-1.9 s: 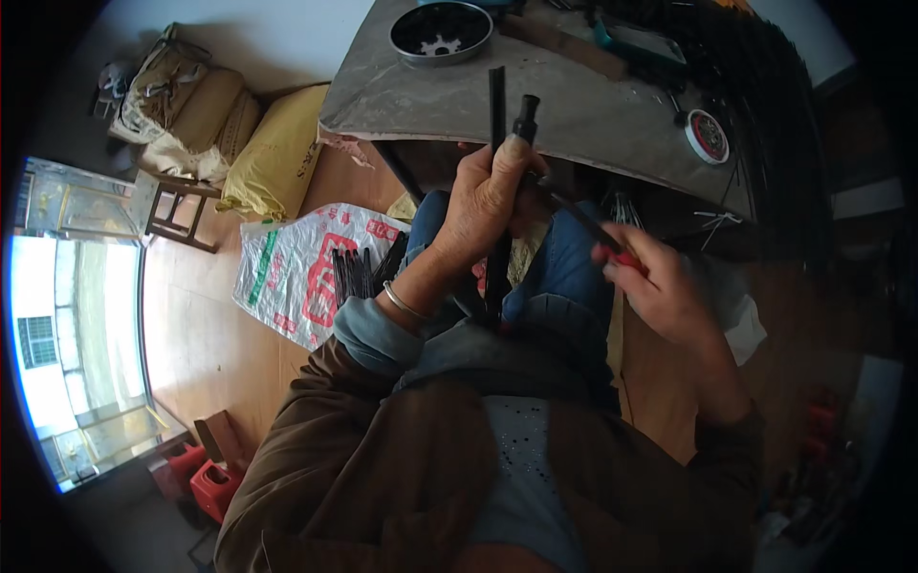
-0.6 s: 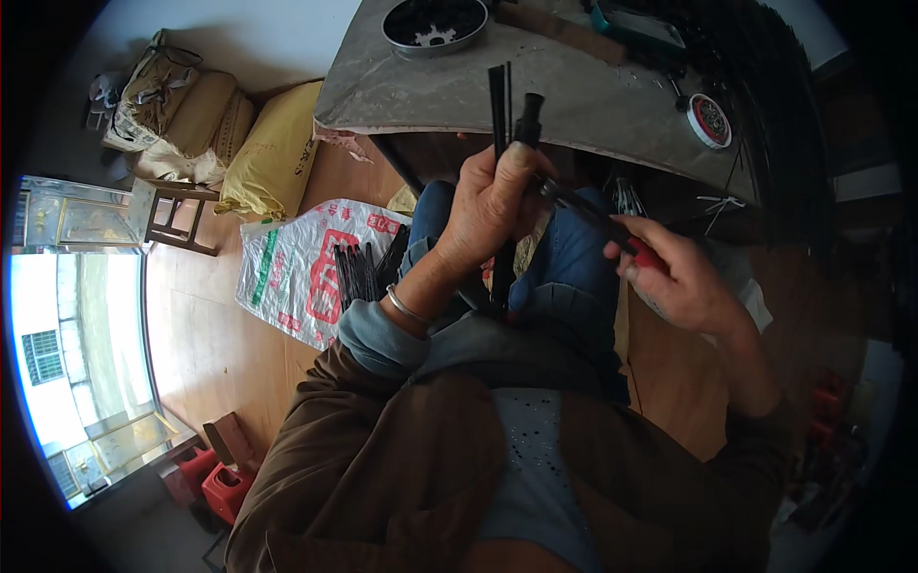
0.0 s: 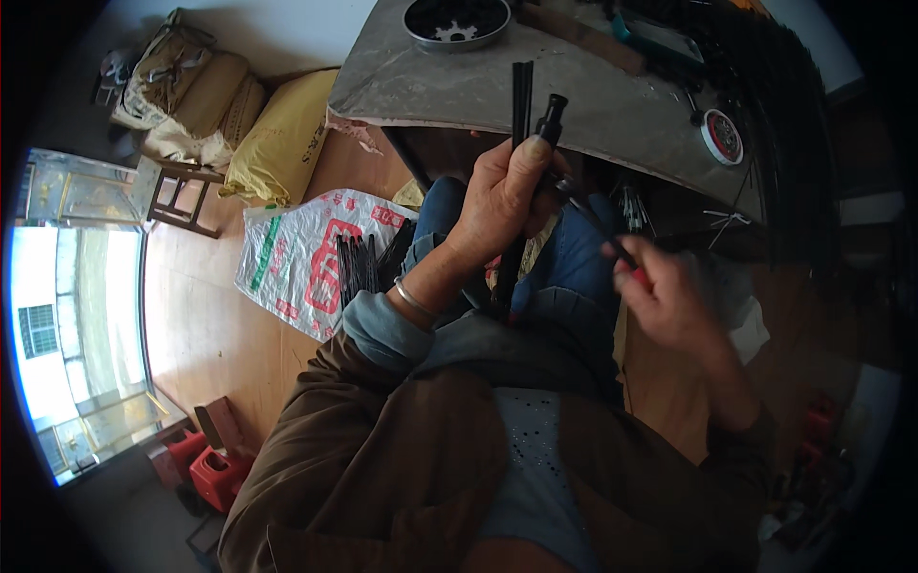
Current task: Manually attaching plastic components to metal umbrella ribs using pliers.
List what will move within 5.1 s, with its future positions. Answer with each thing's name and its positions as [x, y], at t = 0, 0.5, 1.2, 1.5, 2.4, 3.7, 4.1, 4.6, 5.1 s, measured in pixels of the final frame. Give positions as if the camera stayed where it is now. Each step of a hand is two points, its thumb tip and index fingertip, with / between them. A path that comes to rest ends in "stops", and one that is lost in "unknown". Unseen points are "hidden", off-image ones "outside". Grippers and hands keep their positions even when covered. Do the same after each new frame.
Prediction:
red-handled pliers: [605, 235] [598, 247] [594, 236] [718, 133] [746, 105] [588, 127] [579, 130] [581, 130] [587, 132]
bundle of black umbrella ribs: [518, 193] [521, 189] [531, 184] [532, 172] [556, 170] [493, 186] stops
left hand: [536, 135]/[562, 176] [532, 116]/[568, 182] [550, 114]/[581, 177] [544, 114]/[569, 158] [575, 116]/[593, 155] [496, 125]/[543, 135] [503, 126]/[543, 139] [509, 124]/[543, 136] [512, 126]/[544, 138]
right hand: [621, 276]/[616, 252] [611, 277]/[578, 272] [581, 263]/[575, 292] [716, 150]/[722, 139] [734, 121]/[733, 128] [559, 135]/[547, 161] [544, 141]/[530, 149] [545, 138]/[537, 166] [548, 136]/[539, 165]

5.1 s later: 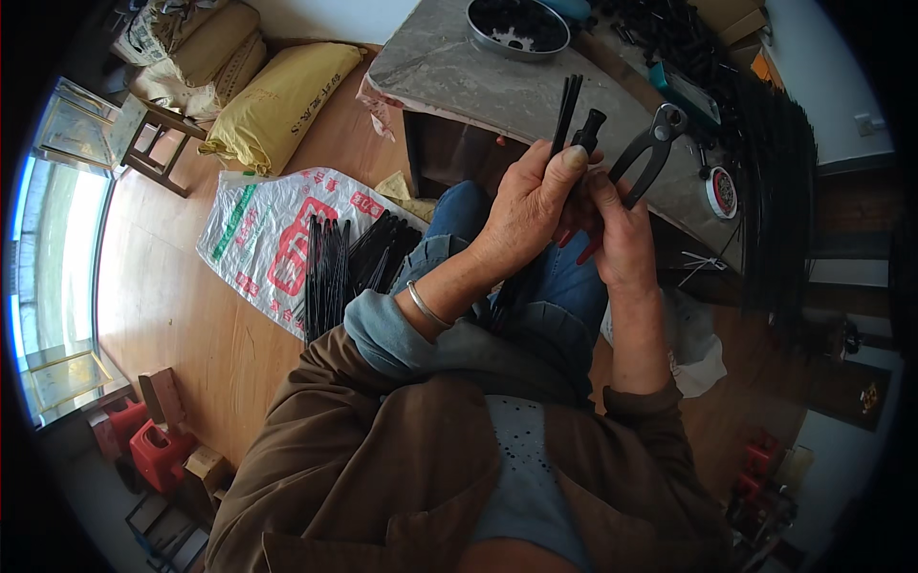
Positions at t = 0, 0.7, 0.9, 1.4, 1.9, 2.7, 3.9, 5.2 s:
red-handled pliers: [634, 172] [635, 173] [635, 175] [635, 192] [619, 268] [637, 284] [628, 158] [647, 154]
bundle of black umbrella ribs: [544, 203] [544, 205] [543, 206] [544, 207] [522, 196] [559, 223] [533, 179] [565, 255]
left hand: [579, 151]/[593, 166] [580, 150]/[594, 168] [578, 149]/[597, 165] [576, 148]/[598, 171] [553, 132]/[580, 188] [590, 159]/[600, 219] [577, 127]/[564, 135] [636, 221]/[637, 198]
right hand: [600, 167]/[580, 189] [599, 169]/[580, 188] [601, 173]/[578, 183] [591, 178]/[584, 176] [609, 284]/[593, 269] [620, 302]/[620, 318] [616, 177]/[640, 172] [541, 232]/[557, 226]

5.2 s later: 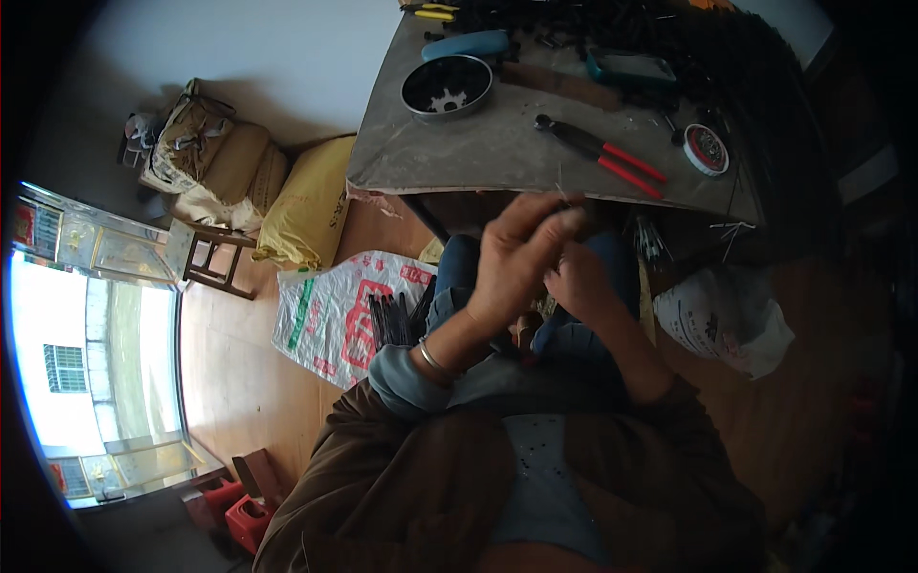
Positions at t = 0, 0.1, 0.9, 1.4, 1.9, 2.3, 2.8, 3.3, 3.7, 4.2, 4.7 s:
bundle of black umbrella ribs: [545, 279] [537, 276] [536, 274] [532, 257] [529, 246] [527, 255] [528, 258] stops
left hand: [577, 228]/[578, 205] [547, 217]/[555, 200] [546, 208]/[535, 242] [493, 126]/[523, 149] [456, 110]/[454, 109] [471, 121]/[465, 122] [472, 109]/[468, 102] [509, 162]/[527, 165] [515, 163]/[532, 174] [517, 159]/[529, 168] [526, 157]/[530, 166]
right hand: [533, 263]/[547, 252] [529, 261]/[544, 251] [549, 249]/[548, 249] [536, 227]/[531, 219] [532, 227]/[529, 223] [529, 235]/[527, 232] [529, 231]/[527, 230] [527, 222]/[519, 223] [530, 228]/[523, 231] stops

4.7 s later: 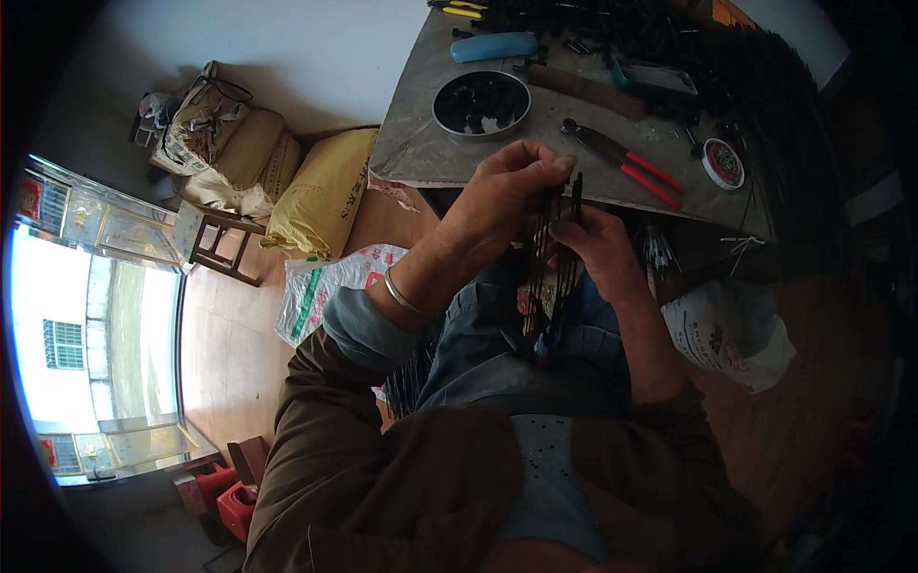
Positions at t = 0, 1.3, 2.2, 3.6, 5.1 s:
red-handled pliers: [622, 158] [622, 158] [622, 158] [622, 158] [593, 273]
bundle of black umbrella ribs: [549, 262] [563, 274] [547, 269] [553, 271] [512, 265]
left hand: [555, 156]/[558, 166] [570, 190]/[596, 182] [567, 191]/[553, 171] [531, 174]/[561, 208] [503, 165]/[545, 201]
right hand: [554, 223]/[548, 226] [566, 234]/[568, 247] [551, 222]/[565, 233] [590, 205]/[587, 240] [606, 312]/[599, 296]

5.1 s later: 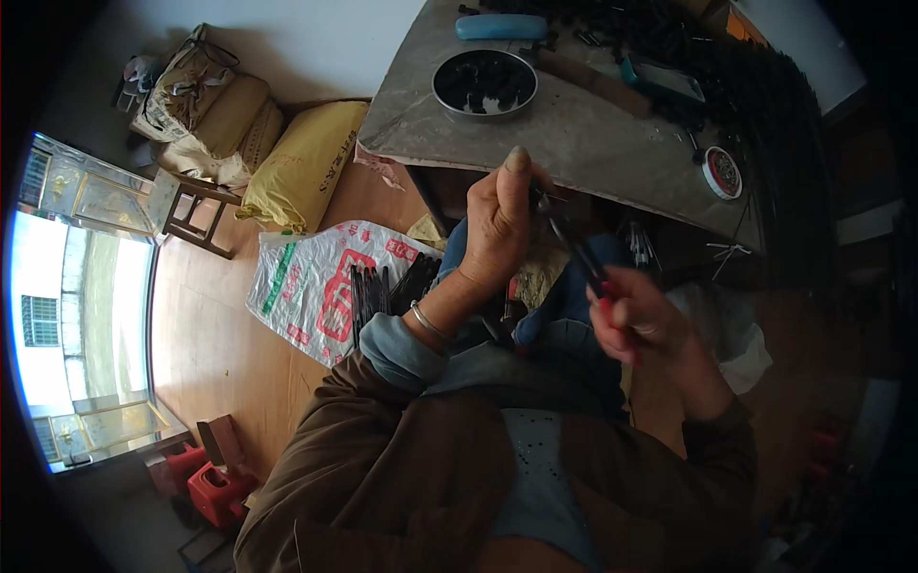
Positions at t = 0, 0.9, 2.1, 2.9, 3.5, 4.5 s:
red-handled pliers: [591, 269] [560, 268] [568, 272] [571, 284] [723, 152] [746, 131]
bundle of black umbrella ribs: [508, 255] [487, 250] [490, 253] [497, 253] [518, 251] [540, 247]
left hand: [510, 148]/[547, 190] [474, 140]/[520, 188] [487, 143]/[536, 196] [497, 142]/[539, 200] [491, 145]/[529, 201] [515, 159]/[561, 200]
right hand: [601, 310]/[593, 293] [586, 305]/[573, 311] [583, 287]/[556, 291] [580, 298]/[567, 317] [723, 162]/[730, 161] [732, 148]/[734, 154]

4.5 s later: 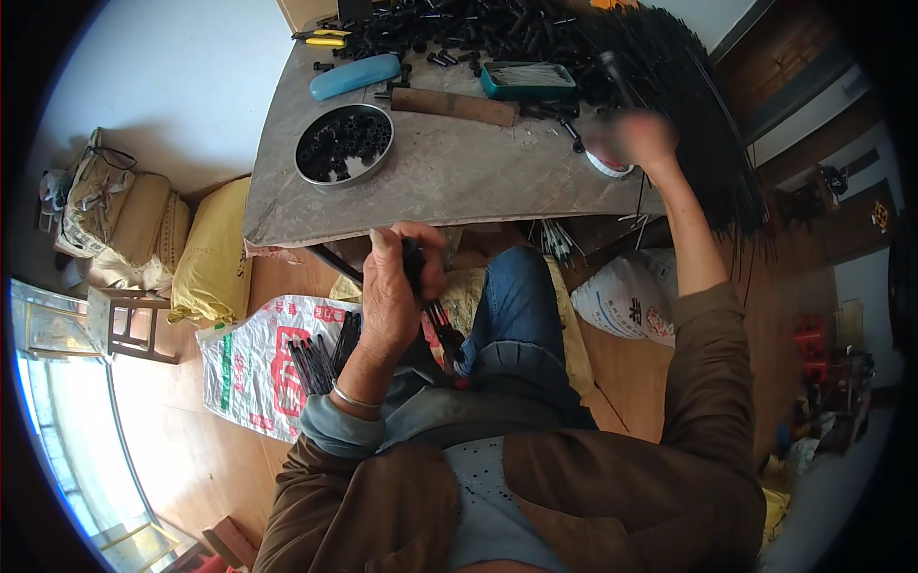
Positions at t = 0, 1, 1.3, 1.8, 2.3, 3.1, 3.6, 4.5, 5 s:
red-handled pliers: [627, 100] [477, 200] [479, 201] [482, 197] [486, 196] [500, 272] [514, 287] [525, 272] [513, 164]
bundle of black umbrella ribs: [427, 301] [400, 320] [401, 320] [400, 323] [401, 327] [362, 331] [377, 336] [398, 323] [233, 374]
left hand: [376, 225]/[437, 246] [359, 267]/[394, 236] [368, 265]/[400, 238] [366, 267]/[399, 238] [369, 268]/[403, 241] [306, 241]/[378, 261] [344, 243]/[399, 270] [374, 218]/[433, 245] [148, 290]/[152, 275]
right hand: [617, 123]/[620, 127] [400, 239]/[401, 259] [404, 241]/[405, 261] [404, 242]/[404, 260] [407, 243]/[408, 260] [433, 340]/[413, 309] [467, 332]/[464, 326] [497, 317]/[495, 311] [509, 181]/[533, 160]

